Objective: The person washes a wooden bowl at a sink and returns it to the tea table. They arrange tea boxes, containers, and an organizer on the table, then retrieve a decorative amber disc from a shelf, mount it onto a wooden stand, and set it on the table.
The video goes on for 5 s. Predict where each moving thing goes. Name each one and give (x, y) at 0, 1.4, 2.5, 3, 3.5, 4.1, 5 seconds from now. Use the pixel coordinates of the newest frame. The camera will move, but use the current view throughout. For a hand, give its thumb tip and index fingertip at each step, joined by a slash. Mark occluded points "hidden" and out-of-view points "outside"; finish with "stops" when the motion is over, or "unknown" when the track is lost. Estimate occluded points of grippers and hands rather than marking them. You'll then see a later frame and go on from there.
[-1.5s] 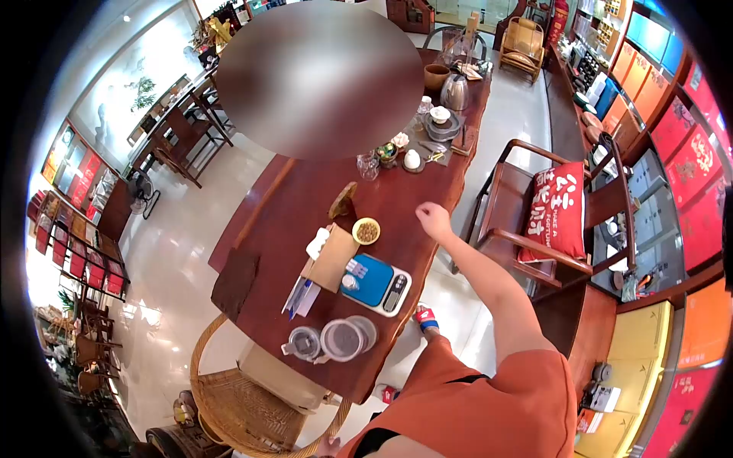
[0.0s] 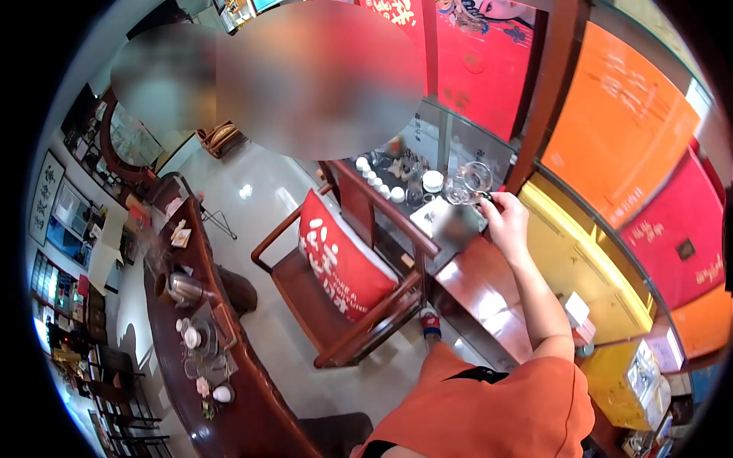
clear glass pitcher with handle: (470, 183) (397, 141) hidden hidden hidden hidden hidden
left hand: (362, 438)/(352, 433) (388, 358)/(376, 360) (374, 356)/(365, 353) (385, 413)/(373, 410) (377, 430)/(374, 424) (299, 445)/(286, 439) (291, 442)/(270, 443)
right hand: (483, 202)/(487, 199) (405, 149)/(408, 151) (393, 173)/(393, 172) (348, 309)/(342, 306) outside (197, 347)/(196, 348) (169, 257)/(163, 259)

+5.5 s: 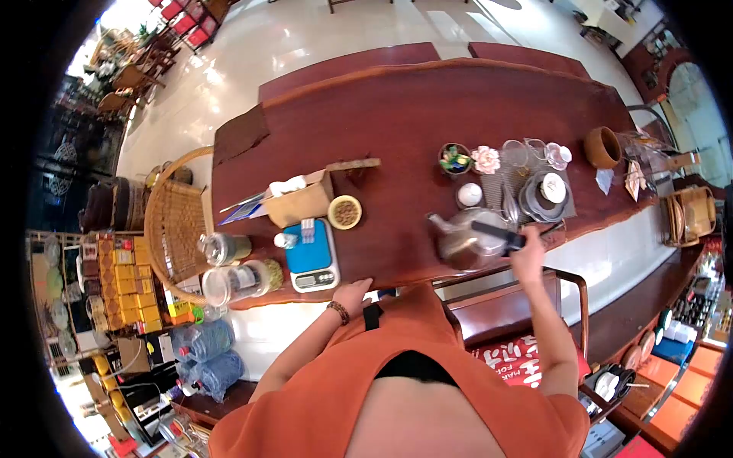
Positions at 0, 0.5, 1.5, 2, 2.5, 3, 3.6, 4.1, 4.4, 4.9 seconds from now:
steel kettle with black handle: (473, 238) (415, 234) (397, 206) (397, 206) (397, 206) (393, 218) (365, 226) stops
small yellow bowl of brown pellets: (345, 212) (345, 212) (290, 289) (283, 279) (303, 234) (303, 233) (303, 233) hidden hidden hidden
small silver sachets: (308, 230) (308, 230) (302, 231) (301, 240) (301, 249) (300, 259) hidden hidden hidden hidden
left hand: (370, 300)/(368, 278) (335, 234)/(335, 236) (289, 301)/(298, 302) (283, 291)/(292, 292) (301, 244)/(310, 247) (312, 265)/(316, 264) (341, 237)/(344, 235) (525, 206)/(523, 214) (541, 199)/(535, 195) (547, 191)/(545, 197)
right hand: (520, 245)/(522, 235) (453, 234)/(456, 225) (313, 245)/(299, 233) (303, 266)/(292, 257) (377, 248)/(372, 237) (417, 245)/(423, 229) (421, 254)/(424, 233) (586, 204)/(583, 202) (578, 190)/(574, 188) (571, 186)/(566, 189)

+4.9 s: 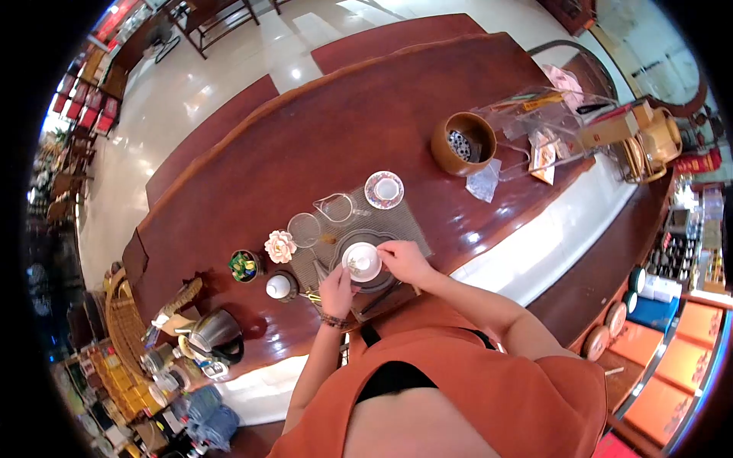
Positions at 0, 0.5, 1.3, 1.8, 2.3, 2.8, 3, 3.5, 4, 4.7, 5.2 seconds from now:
clear glass spouted tea pitcher: (337, 208) (337, 208) (337, 208) (337, 208) (334, 194) (333, 206) stops
small gold scissors: (312, 298) (312, 298) (312, 298) (312, 298) (312, 298) (312, 298) (312, 298) (312, 298) (312, 298) (375, 296) (429, 293)
left hand: (347, 269)/(351, 271) (323, 261)/(315, 255) (330, 216)/(321, 187) (307, 256)/(287, 233) (302, 240)/(291, 211) (306, 240)/(292, 210) (308, 241)/(292, 210) (315, 309)/(307, 304) (332, 314)/(325, 314) (310, 303)/(307, 311) (411, 297)/(413, 305)
right hand: (380, 252)/(378, 253) (407, 199)/(406, 198) (402, 197)/(404, 194) (361, 203)/(362, 213) (355, 200)/(352, 204) (358, 219)/(357, 215) (363, 220)/(361, 217) (396, 185)/(397, 177) (413, 213)/(412, 213) (428, 240)/(426, 241) (437, 291)/(438, 291)

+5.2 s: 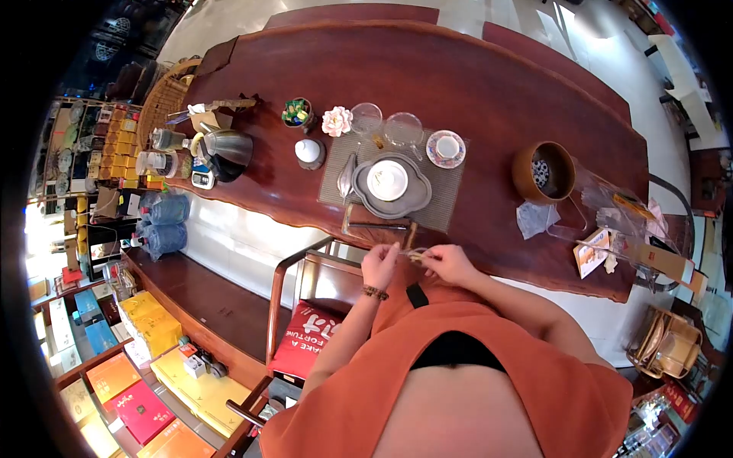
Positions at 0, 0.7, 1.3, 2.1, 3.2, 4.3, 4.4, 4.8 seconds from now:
small gold scissors: (415, 254) (420, 250) (411, 240) stops
clear plastic wrapper: (536, 219) (536, 219) (536, 219) (522, 232) (529, 165) hidden hidden hidden
round wooden bowl: (544, 173) (544, 173) (544, 173) (544, 173) (529, 163) (520, 157) stops
flat white and orange box: (592, 253) (592, 253) (592, 253) (592, 253) (592, 253) (597, 261) (601, 259) (607, 259)
clear acrylic organizer with tea boxes: (619, 224) (619, 224) (619, 224) (619, 224) (619, 224) (633, 239) stops
left hand: (398, 246)/(394, 254) (390, 235)/(388, 235) (400, 249)/(398, 244) (513, 229)/(509, 226) (513, 170)/(511, 157) (574, 243)/(566, 237) (570, 249)/(564, 243) (600, 250)/(595, 240)
right hand: (423, 260)/(423, 261) (424, 251)/(425, 253) (417, 244)/(418, 246) (517, 255)/(516, 248) (528, 186)/(527, 182) (598, 264)/(599, 266) (605, 260)/(606, 260) (609, 254)/(613, 259)

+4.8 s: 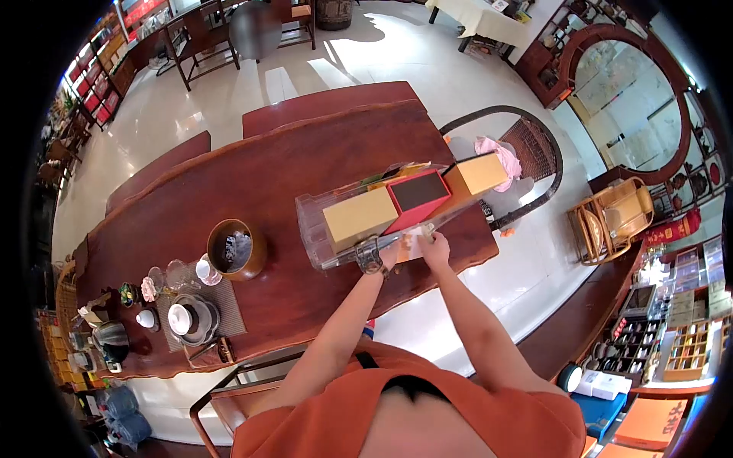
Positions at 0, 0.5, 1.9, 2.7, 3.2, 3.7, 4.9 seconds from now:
flat white and orange box: (410, 246) (397, 255) (457, 237) (404, 144) stops
clear acrylic organizer with tea boxes: (384, 212) (384, 212) (343, 221) (344, 233) (342, 240) (347, 233) (347, 233)
crumpled beige tissue: (427, 231) hidden hidden hidden (441, 191) (413, 209) (449, 283)
crumpled beige tissue: hidden hidden hidden hidden hidden (457, 261) (439, 267)
left hand: (398, 245)/(391, 239) (384, 252)/(378, 250) (287, 269)/(280, 270) (313, 330)/(310, 332) (294, 329)/(293, 329) (348, 314)/(346, 314) (431, 269)/(428, 268)
right hand: (418, 238)/(432, 236) (397, 253)/(402, 249) (462, 228)/(482, 225) (407, 139)/(418, 141) (441, 207)/(436, 198) (425, 215)/(420, 204) (455, 276)/(454, 275)

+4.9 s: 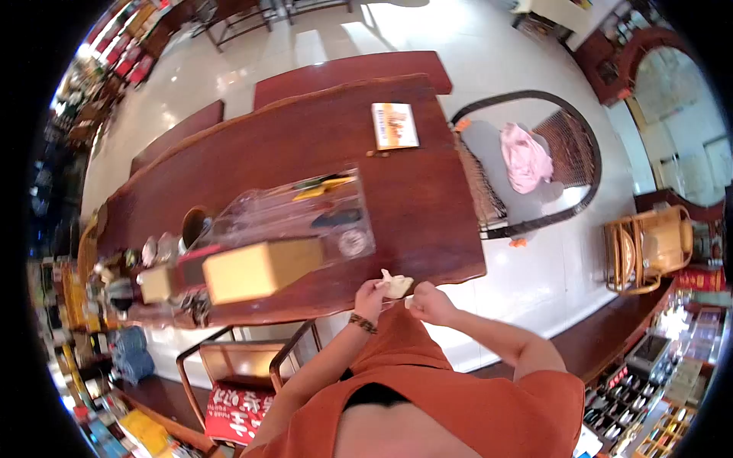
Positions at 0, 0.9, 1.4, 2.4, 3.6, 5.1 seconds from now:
round wooden bowl: (197, 226) (197, 226) (197, 226) (153, 247) (602, 265) (588, 39)
clear acrylic organizer with tea boxes: (281, 240) (268, 213) (273, 224) stops
crumpled beige tissue: (409, 301) hidden hidden (262, 325) hidden hidden
left hand: (386, 283)/(386, 281) (223, 275)/(219, 264) (206, 277)/(206, 272) (149, 272)/(158, 261) (601, 265)/(594, 245) (589, 34)/(584, 29)
right hand: (419, 294)/(419, 292) (341, 239)/(352, 241) (371, 277)/(376, 271) (264, 336)/(262, 322) (612, 288)/(618, 275) (600, 51)/(598, 45)

